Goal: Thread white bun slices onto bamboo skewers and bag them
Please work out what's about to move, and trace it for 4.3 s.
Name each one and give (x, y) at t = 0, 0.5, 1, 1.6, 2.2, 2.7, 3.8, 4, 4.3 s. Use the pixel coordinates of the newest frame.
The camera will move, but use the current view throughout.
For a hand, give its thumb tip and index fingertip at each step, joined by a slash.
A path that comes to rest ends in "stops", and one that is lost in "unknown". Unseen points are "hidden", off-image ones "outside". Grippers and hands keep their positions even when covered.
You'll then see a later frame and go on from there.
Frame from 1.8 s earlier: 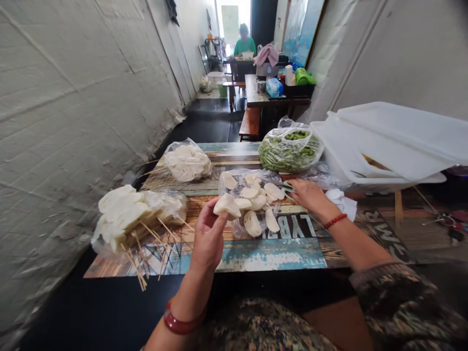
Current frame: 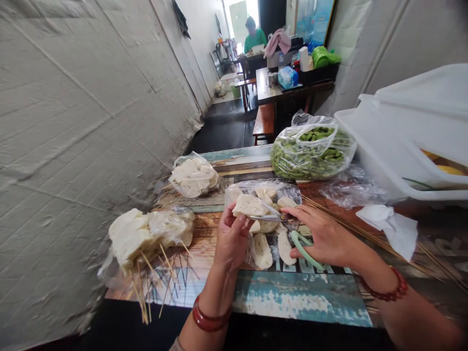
thick white bun slice: (250, 206) (251, 208) (252, 212) (250, 212) (256, 213) (251, 215) (259, 216) stops
left hand: (246, 214)/(239, 203) (246, 215)/(242, 204) (249, 217)/(247, 208) (248, 218)/(247, 207) (255, 220)/(255, 211) (253, 220)/(254, 215) (259, 223)/(262, 219) stops
right hand: (291, 251)/(281, 212) (293, 257)/(281, 215) (292, 247)/(281, 220) (295, 251)/(281, 219) (294, 254)/(281, 220) (293, 244)/(284, 227) (293, 252)/(280, 221) (291, 248)/(281, 226) (294, 246)/(285, 230)

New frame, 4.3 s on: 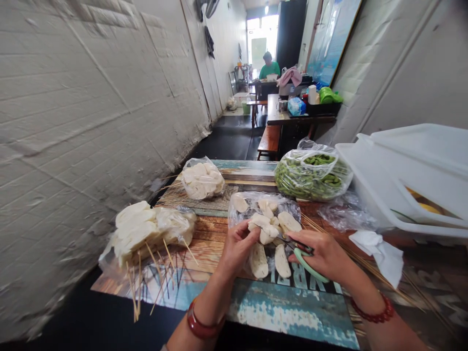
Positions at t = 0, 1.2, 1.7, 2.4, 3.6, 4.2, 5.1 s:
green-handled scissors: (294, 247) (293, 246) (293, 227) (304, 224) (308, 232) stops
thick white bun slice: (261, 225) (261, 231) (253, 222) (245, 217) (258, 230) (239, 272) (225, 276)
left hand: (262, 229)/(264, 225) (263, 232)/(266, 234) (249, 223)/(249, 210) (236, 213)/(245, 202) (255, 229)/(256, 218) (242, 281)/(254, 263) (223, 274)/(226, 264)
right hand: (292, 257)/(284, 241) (288, 260)/(282, 242) (299, 236)/(289, 220) (309, 224)/(302, 215) (343, 240)/(342, 242) (344, 242)/(344, 245) (387, 252)/(375, 244)

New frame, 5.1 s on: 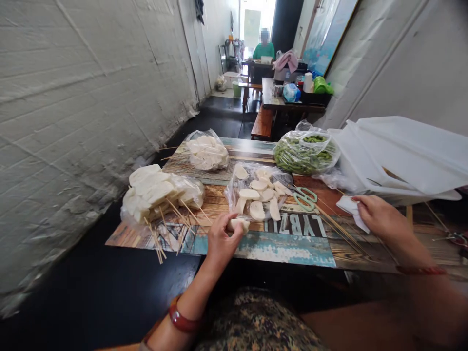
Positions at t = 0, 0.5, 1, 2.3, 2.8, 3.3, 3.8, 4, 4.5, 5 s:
thick white bun slice: (238, 224) (239, 230) (240, 230) (240, 232) (240, 232) (241, 230) (250, 248) (271, 218) (235, 199) (226, 199)
bamboo skewer: hidden hidden hidden hidden hidden (263, 183) (293, 183) (296, 183) (293, 186) (304, 180)
left hand: (237, 223)/(239, 216) (237, 230)/(234, 214) (236, 231)/(231, 214) (236, 233)/(231, 215) (236, 233)/(232, 214) (237, 232)/(234, 214) (249, 253)/(253, 248) (271, 219)/(274, 212) (231, 194)/(235, 182) (255, 208)/(257, 205)
right hand: (359, 205)/(351, 201) (256, 205)/(255, 193) (268, 176)/(268, 182) (260, 177)/(264, 187) (254, 207)/(254, 192) (263, 196)/(262, 194) (291, 190)/(285, 184) (293, 186)/(289, 182) (293, 182)/(286, 182) (302, 180)/(295, 176)

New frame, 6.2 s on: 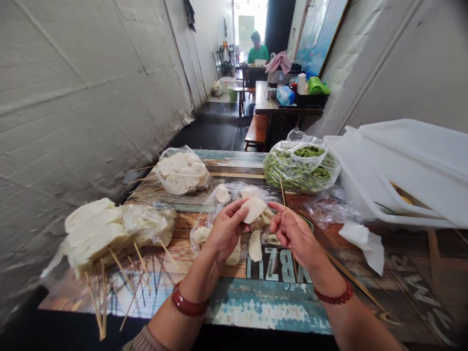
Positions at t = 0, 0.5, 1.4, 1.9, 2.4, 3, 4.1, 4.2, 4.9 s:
half-moon white bun slice: (254, 209) (239, 202) (241, 206) (240, 207) (243, 207) (249, 211) (250, 224) (250, 226) (254, 240)
bamboo skewer: (283, 198) (265, 222) (262, 235) (262, 236) (263, 235) (264, 232) (262, 238) (261, 239) hidden
left hand: (252, 209)/(253, 202) (235, 203)/(237, 199) (237, 204)/(239, 203) (237, 204)/(240, 202) (241, 207)/(241, 201) (247, 212)/(247, 204) (244, 222)/(253, 228) (246, 224)/(254, 231) (253, 242)/(263, 239)
right hand: (282, 214)/(269, 207) (267, 234)/(256, 216) (265, 242)/(253, 228) (265, 243)/(254, 229) (265, 241)/(254, 228) (264, 240)/(254, 227) (263, 241)/(257, 242) (262, 241)/(258, 243) (261, 246)/(267, 258)

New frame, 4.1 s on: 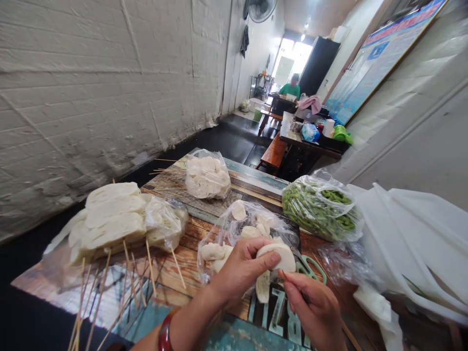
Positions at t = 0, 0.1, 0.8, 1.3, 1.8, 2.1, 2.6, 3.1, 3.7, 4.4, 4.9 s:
half-moon white bun slice: (278, 256) (279, 259) (286, 277) (287, 270) (322, 244) (318, 244) (315, 245) (287, 263) (278, 264) stops
rounded white bun slice: (250, 233) (250, 233) (250, 233) (250, 233) (250, 233) (255, 231) (258, 229) (263, 224) (269, 232) stops
bamboo skewer: (286, 277) (286, 278) hidden hidden (325, 267) (322, 265) (319, 268) (293, 286) (285, 283) stops
left hand: (284, 256)/(284, 264) (286, 260)/(287, 268) (297, 286)/(308, 287) (294, 275)/(296, 281) (251, 218)/(251, 213) (257, 231)/(256, 230) (263, 239)/(259, 225) (276, 223)/(270, 221) (275, 228)/(274, 229) (274, 226)/(273, 228) (280, 234)/(274, 228)
right hand: (288, 281)/(279, 279) (288, 281)/(280, 281) (291, 288)/(291, 305) (288, 290)/(287, 304) (322, 258)/(314, 257) (319, 260)/(311, 261) (319, 264)/(306, 260) (295, 286)/(281, 287) (285, 282)/(278, 291) (286, 282)/(283, 297) (285, 280)/(280, 293)

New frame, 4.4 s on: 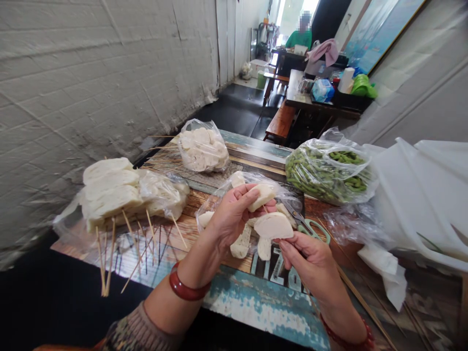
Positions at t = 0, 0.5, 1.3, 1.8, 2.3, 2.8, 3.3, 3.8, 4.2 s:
half-moon white bun slice: (273, 227) (274, 226) (274, 226) (274, 226) (284, 234) (285, 238) (289, 240) (300, 221) (297, 224)
rounded white bun slice: (262, 197) (261, 197) (264, 202) (257, 205) (261, 213) (266, 217) (277, 220) (295, 196) (288, 199)
bamboo skewer: (280, 243) (280, 242) (281, 242) (280, 240) hidden hidden hidden (303, 241) (303, 246)
left hand: (264, 189)/(265, 192) (269, 196)/(266, 192) (266, 200)/(277, 204) (258, 206)/(266, 209) (263, 214)/(269, 223) (267, 216)/(275, 227) (273, 219)/(278, 230) (243, 204)/(245, 189) (213, 226)/(217, 224)
right hand: (280, 242)/(277, 254) (279, 240)/(275, 251) (280, 240)/(277, 256) (280, 243)/(276, 253) (280, 243)/(281, 260) (279, 244)/(280, 259) (280, 247)/(286, 267) (301, 233)/(296, 235) (301, 239)/(295, 246)

